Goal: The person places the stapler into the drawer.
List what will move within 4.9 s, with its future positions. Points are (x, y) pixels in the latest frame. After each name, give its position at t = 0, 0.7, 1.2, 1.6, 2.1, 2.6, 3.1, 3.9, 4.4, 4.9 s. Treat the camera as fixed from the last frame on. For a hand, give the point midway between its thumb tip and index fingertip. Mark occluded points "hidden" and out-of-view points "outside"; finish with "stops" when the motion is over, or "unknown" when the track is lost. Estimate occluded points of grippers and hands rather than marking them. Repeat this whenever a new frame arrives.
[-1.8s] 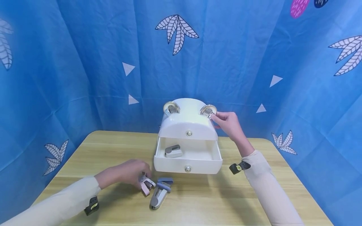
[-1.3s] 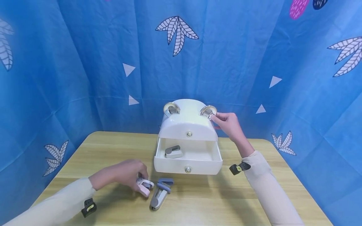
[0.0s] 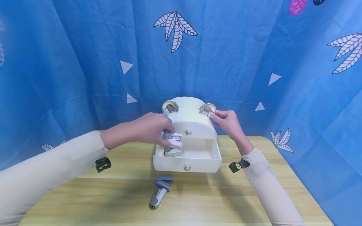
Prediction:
small pink and white stapler: (174, 141) (184, 147) (183, 150) (184, 150) (185, 151) (192, 153) stops
left hand: (169, 143) (177, 148) (180, 151) (180, 152) (178, 150) (178, 150) (180, 152) (159, 192) (158, 199) (153, 196)

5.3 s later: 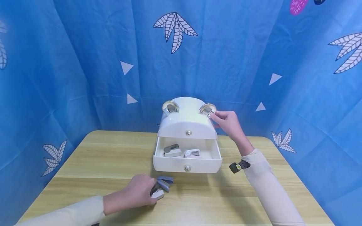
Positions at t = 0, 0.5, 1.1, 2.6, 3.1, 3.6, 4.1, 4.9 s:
white and gray stapler: (157, 193) (156, 193) (169, 164) (200, 150) (201, 152) (201, 148) (206, 154) (207, 155)
left hand: (151, 197) (150, 196) (166, 168) (198, 151) (199, 151) (198, 149) (203, 154) (203, 149)

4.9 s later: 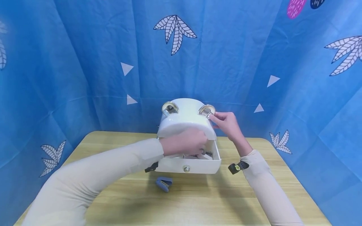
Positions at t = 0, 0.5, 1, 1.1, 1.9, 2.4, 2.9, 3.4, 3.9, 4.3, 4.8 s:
white rectangular drawer with knob: (186, 161) (186, 161) (186, 161) (186, 161) (186, 161) (187, 161) (187, 161) (187, 157) (187, 151) (187, 147) (187, 145)
left hand: (202, 149) (200, 145) (197, 155) (197, 159) (191, 178) (188, 174) (189, 173) (190, 169) (188, 161) (188, 155) (188, 152)

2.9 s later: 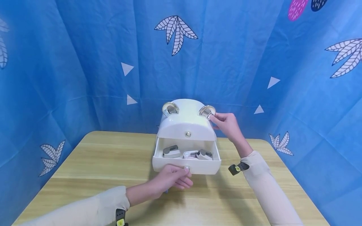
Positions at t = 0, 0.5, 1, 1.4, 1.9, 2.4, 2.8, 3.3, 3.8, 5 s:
white rectangular drawer with knob: (187, 162) (187, 158) (187, 152) (187, 148) stops
left hand: (189, 174) (189, 170) (188, 162) (188, 156) (187, 153) (187, 153) (182, 160) (181, 164) (183, 163) (183, 170)

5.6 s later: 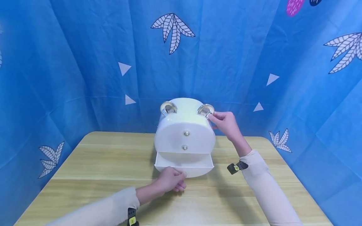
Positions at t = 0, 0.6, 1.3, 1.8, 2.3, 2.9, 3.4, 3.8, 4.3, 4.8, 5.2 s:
small blue stapler: hidden hidden (162, 189) (161, 188) (162, 196) (165, 202) (175, 170) (176, 165) (179, 169) stops
white curved drawer with knob: (184, 167) (184, 174) stops
left hand: (184, 179) (183, 189) (156, 187) (160, 190) (160, 196) (164, 204) (173, 174) (170, 168) (172, 171) (178, 162) (182, 157)

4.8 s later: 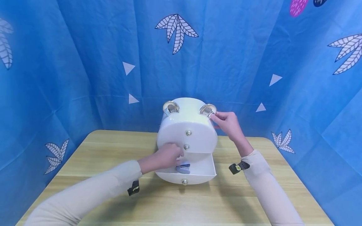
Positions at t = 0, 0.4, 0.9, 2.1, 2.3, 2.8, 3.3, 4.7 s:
white curved drawer with knob: (186, 175) (186, 175) (186, 175) (185, 174) (185, 174) (185, 173) (185, 172) (184, 165)
left hand: (180, 161) (184, 156) (188, 177) (182, 190) (183, 188) (184, 187) (184, 185) (184, 177)

